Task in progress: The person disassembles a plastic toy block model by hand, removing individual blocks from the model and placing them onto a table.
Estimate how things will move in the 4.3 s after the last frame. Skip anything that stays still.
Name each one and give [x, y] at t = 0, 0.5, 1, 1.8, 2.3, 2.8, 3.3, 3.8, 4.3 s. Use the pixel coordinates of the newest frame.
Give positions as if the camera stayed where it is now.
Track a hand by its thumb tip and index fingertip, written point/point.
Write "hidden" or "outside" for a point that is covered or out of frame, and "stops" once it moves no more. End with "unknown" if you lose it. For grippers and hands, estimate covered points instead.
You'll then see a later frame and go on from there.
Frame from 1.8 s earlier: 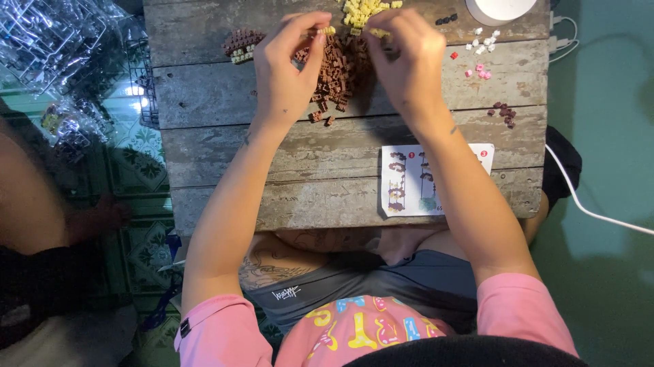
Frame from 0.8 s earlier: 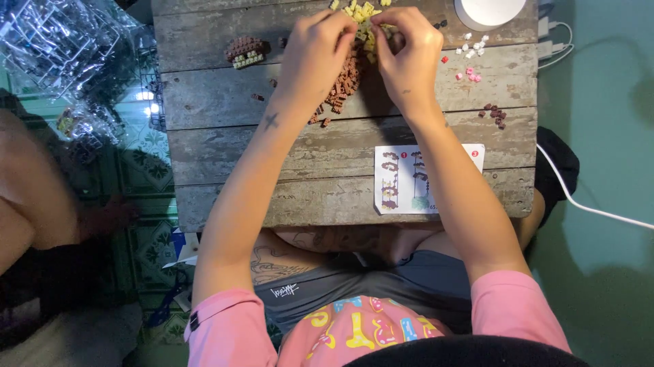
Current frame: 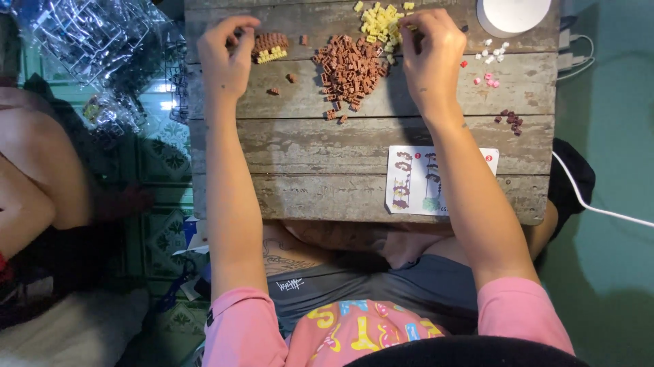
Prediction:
brown and yellow block model: [270, 47] [269, 46] [269, 46] [271, 43] [282, 43] [336, 54] [338, 54] [333, 50] [331, 46]
left hand: [250, 32]/[258, 24] [254, 49]/[262, 33] [266, 55]/[264, 37] [274, 52]/[268, 27] [286, 48]/[280, 33] [334, 64]/[337, 41] [333, 72]/[339, 28] [336, 68]/[339, 21] [342, 66]/[330, 34]
right hand: [405, 28]/[401, 21] [401, 30]/[400, 22] [403, 30]/[399, 22] [396, 29]/[397, 24] [369, 47]/[366, 37] [342, 74]/[345, 35] [346, 70]/[346, 44] stops

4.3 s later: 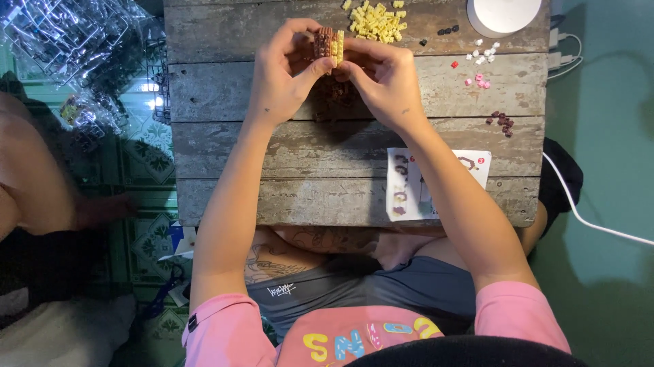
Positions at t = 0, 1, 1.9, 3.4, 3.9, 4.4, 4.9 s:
brown and yellow block model: [327, 47] [303, 68] [315, 71] [313, 77] [325, 68] [375, 33] [372, 20]
strip of yellow blocks: hidden [330, 57] [343, 51] [346, 55] [352, 50] [403, 29] [405, 26]
left hand: [337, 65]/[324, 32] [337, 64]/[333, 57] [341, 60]/[346, 41] [339, 63]/[334, 54] [346, 56]/[343, 42] [386, 29]/[392, 15] [391, 15]/[395, 10]
right hand: [341, 69]/[336, 44] [348, 67]/[345, 52] [356, 58]/[357, 48] [357, 64]/[352, 45] [358, 64]/[358, 50] [395, 39]/[397, 26] [400, 36]/[401, 29]

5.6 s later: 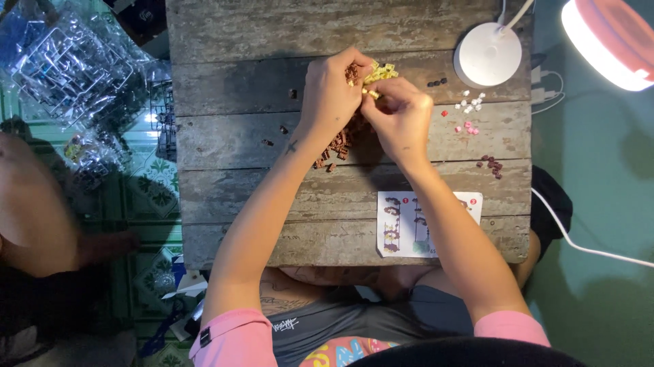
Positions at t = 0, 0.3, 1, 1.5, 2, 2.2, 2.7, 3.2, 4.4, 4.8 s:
brown and yellow block model: [353, 73] [357, 80] [333, 107] [332, 111] [335, 109] [336, 109] [339, 109] [338, 104] hidden [266, 102]
strip of yellow blocks: [372, 94] [389, 88] hidden hidden hidden hidden hidden hidden hidden hidden
small section of brown blocks: hidden hidden hidden hidden hidden hidden hidden hidden [354, 89] [342, 95]
left hand: [363, 79]/[367, 66] [360, 77]/[364, 62] [340, 118]/[337, 65] [340, 114]/[342, 74] [340, 113]/[339, 80] [341, 114]/[337, 80] [343, 117]/[342, 80] [338, 112]/[338, 77] [272, 89]/[273, 72] [332, 106]/[337, 76]
right hand: [367, 99]/[366, 88] [382, 89]/[381, 74] [351, 106]/[347, 91] [347, 110]/[347, 99] [349, 103]/[346, 94] [350, 104]/[345, 94] [345, 111]/[346, 105] [346, 106]/[346, 100] [365, 94]/[364, 73] [350, 107]/[350, 89]

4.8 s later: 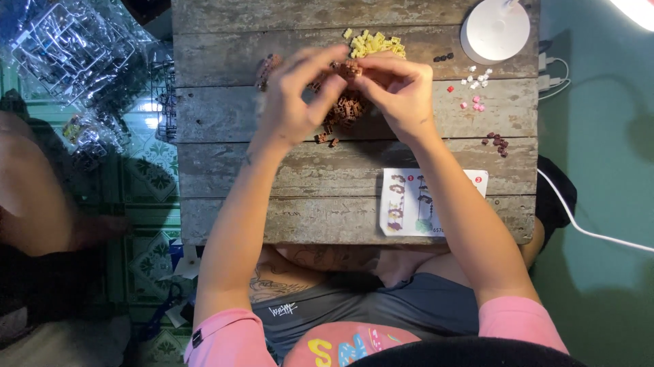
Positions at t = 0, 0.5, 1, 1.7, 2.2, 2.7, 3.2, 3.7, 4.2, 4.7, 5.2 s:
small section of brown blocks: [348, 69] [343, 68] [352, 47] [346, 70] [327, 51] [340, 72] [324, 54] [331, 69] [324, 58] [332, 67] [310, 50]
left hand: [338, 81]/[344, 47] [332, 63]/[330, 49] [343, 81]/[344, 73] [340, 78]/[339, 62] [323, 59]/[322, 44] [336, 78]/[341, 62] [318, 62]/[326, 41] [331, 76]/[334, 56] [328, 67]/[321, 47] [332, 82]/[333, 54] [314, 64]/[307, 41]
right hand: [357, 83]/[357, 62] [355, 81]/[359, 72] [368, 60]/[371, 40] [353, 83]/[356, 76] [334, 106]/[336, 103] [345, 79]/[345, 71] [331, 101]/[329, 92] [341, 84]/[341, 78] [336, 90]/[339, 76] [343, 86]/[343, 80] [339, 97]/[335, 89]

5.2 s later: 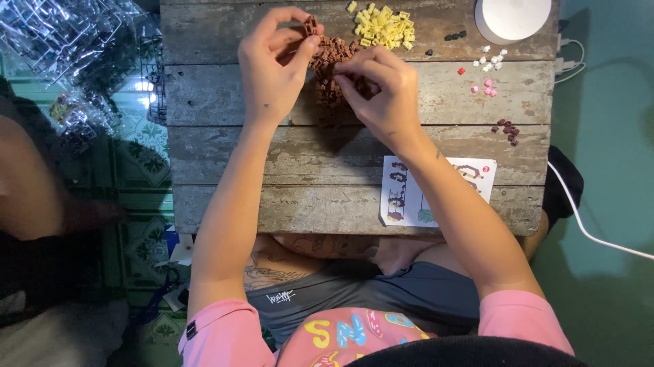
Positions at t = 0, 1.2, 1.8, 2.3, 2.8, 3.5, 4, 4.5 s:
small section of brown blocks: [311, 26] [332, 46] [338, 50] [325, 37] [344, 49] [343, 51] hidden hidden
left hand: [316, 42]/[308, 17] [338, 55]/[336, 36] [336, 57]/[337, 38] [324, 44]/[331, 20] [337, 60]/[342, 40] [340, 59]/[339, 49] [324, 49]/[328, 40] [250, 21]/[258, 3]
right hand: [341, 79]/[338, 70] [352, 64]/[352, 54] [349, 64]/[347, 53] [341, 79]/[336, 74] [349, 60]/[350, 51] [350, 60]/[350, 54] [354, 59]/[343, 51] [390, 27]/[380, 28]

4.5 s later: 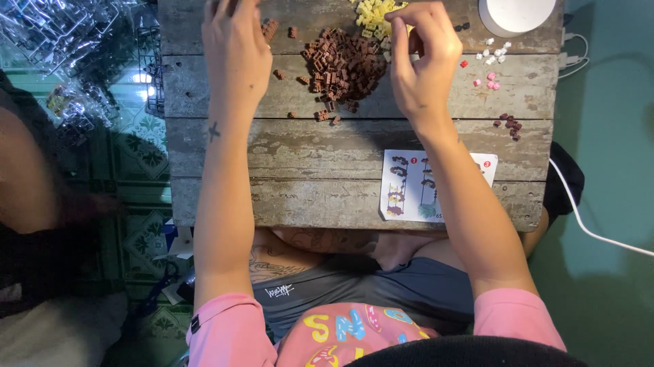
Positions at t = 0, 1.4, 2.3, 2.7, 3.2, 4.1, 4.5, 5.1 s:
brown and yellow block model: [269, 31] [329, 40] [332, 35] [339, 37] [349, 49] [338, 69] [351, 62] [346, 56]
left hand: [255, 13]/outside [347, 55]/[338, 15] [331, 35]/[335, 5] [341, 46]/[335, 12] [353, 59]/[353, 36] [343, 62]/[353, 43] [342, 58]/[350, 42] [335, 49]/[343, 36]
right hand: [397, 21]/[387, 21] [348, 65]/[346, 51] [387, 27]/[387, 12] [355, 48]/[358, 29] [364, 58]/[349, 33] [358, 59]/[361, 55] [361, 58]/[359, 55] [353, 67]/[356, 64]

